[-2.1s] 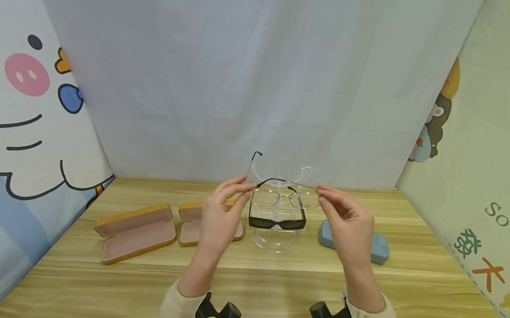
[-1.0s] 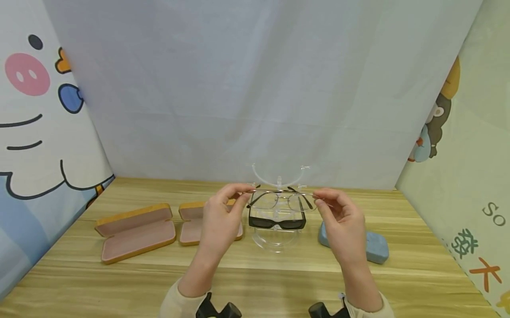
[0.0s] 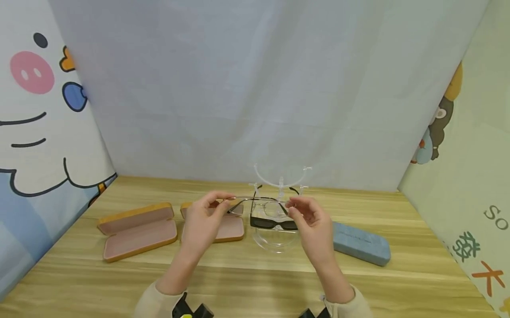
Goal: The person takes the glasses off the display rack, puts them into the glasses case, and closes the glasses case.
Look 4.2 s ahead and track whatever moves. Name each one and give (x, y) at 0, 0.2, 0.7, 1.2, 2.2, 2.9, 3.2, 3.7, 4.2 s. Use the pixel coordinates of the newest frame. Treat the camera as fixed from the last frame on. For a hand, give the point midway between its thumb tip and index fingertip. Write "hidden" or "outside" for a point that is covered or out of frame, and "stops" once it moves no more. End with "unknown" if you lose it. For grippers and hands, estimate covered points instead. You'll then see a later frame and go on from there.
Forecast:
thin metal-framed glasses: (257, 204) (252, 206) (242, 211) (231, 213) (224, 216) (214, 219) (213, 221) (211, 224) (212, 226)
left hand: (232, 196) (227, 200) (217, 205) (207, 204) (198, 209) (191, 212) (190, 213) (188, 215) (191, 219)
right hand: (284, 202) (279, 204) (266, 207) (257, 208) (249, 209) (237, 214) (234, 216) (230, 222) (230, 224)

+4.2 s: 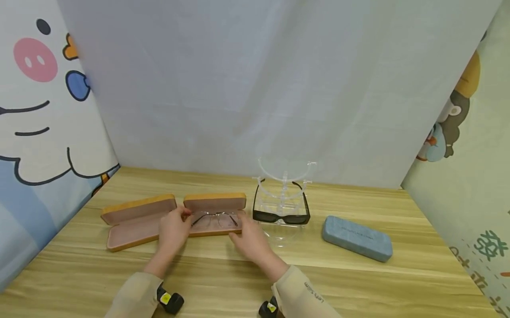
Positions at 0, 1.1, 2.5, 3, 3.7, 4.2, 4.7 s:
right hand: (232, 217) (234, 213) (235, 205) (234, 206) (232, 208) (232, 212) (231, 217)

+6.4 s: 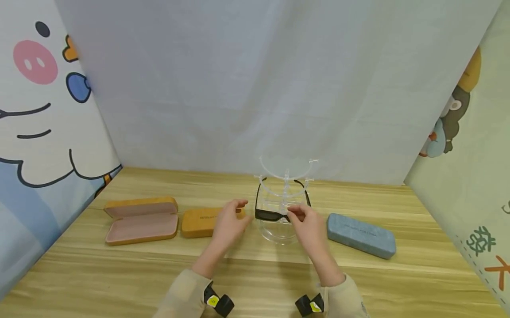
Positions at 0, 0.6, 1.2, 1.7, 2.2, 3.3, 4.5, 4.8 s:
black sunglasses: (283, 216) (284, 216) (284, 216) (284, 216) (283, 215) (284, 208) (290, 197) (288, 196)
left hand: (248, 205) (256, 209) (259, 209) (257, 208) (254, 205) (249, 196) (246, 187) (242, 181)
right hand: (282, 208) (297, 202) (301, 205) (303, 205) (303, 208) (308, 203) (322, 188) (322, 186)

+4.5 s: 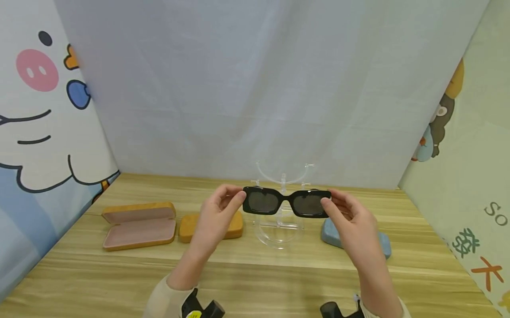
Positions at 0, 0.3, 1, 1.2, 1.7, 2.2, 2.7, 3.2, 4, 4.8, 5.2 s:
black sunglasses: (286, 201) (285, 199) (286, 196) (286, 196) (286, 197) (284, 197) (279, 196) (277, 197) (274, 197) (259, 199) (240, 207)
left hand: (243, 190) (239, 185) (242, 186) (243, 186) (243, 186) (242, 184) (238, 181) (238, 182) (239, 186) (228, 186) (211, 194)
right hand: (317, 191) (317, 189) (317, 183) (318, 183) (317, 183) (314, 185) (306, 189) (304, 191) (301, 192) (286, 196) (266, 203)

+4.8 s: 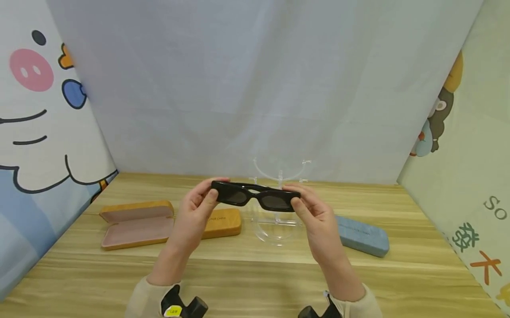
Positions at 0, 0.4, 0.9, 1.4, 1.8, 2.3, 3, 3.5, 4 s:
black sunglasses: (254, 196) (236, 204) (219, 215) (198, 222) (182, 225) (167, 225) (153, 223) (143, 222) (140, 224)
left hand: (223, 183) (207, 192) (190, 202) (172, 212) (159, 216) (143, 218) (129, 220) (119, 223) (116, 225)
right hand: (281, 192) (262, 199) (246, 209) (229, 216) (214, 218) (200, 217) (187, 217) (180, 221) (169, 224)

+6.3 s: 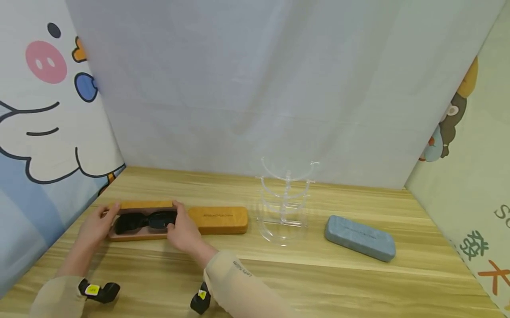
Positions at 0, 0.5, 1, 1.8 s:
right hand: (173, 208) (173, 210) (172, 211) (172, 223)

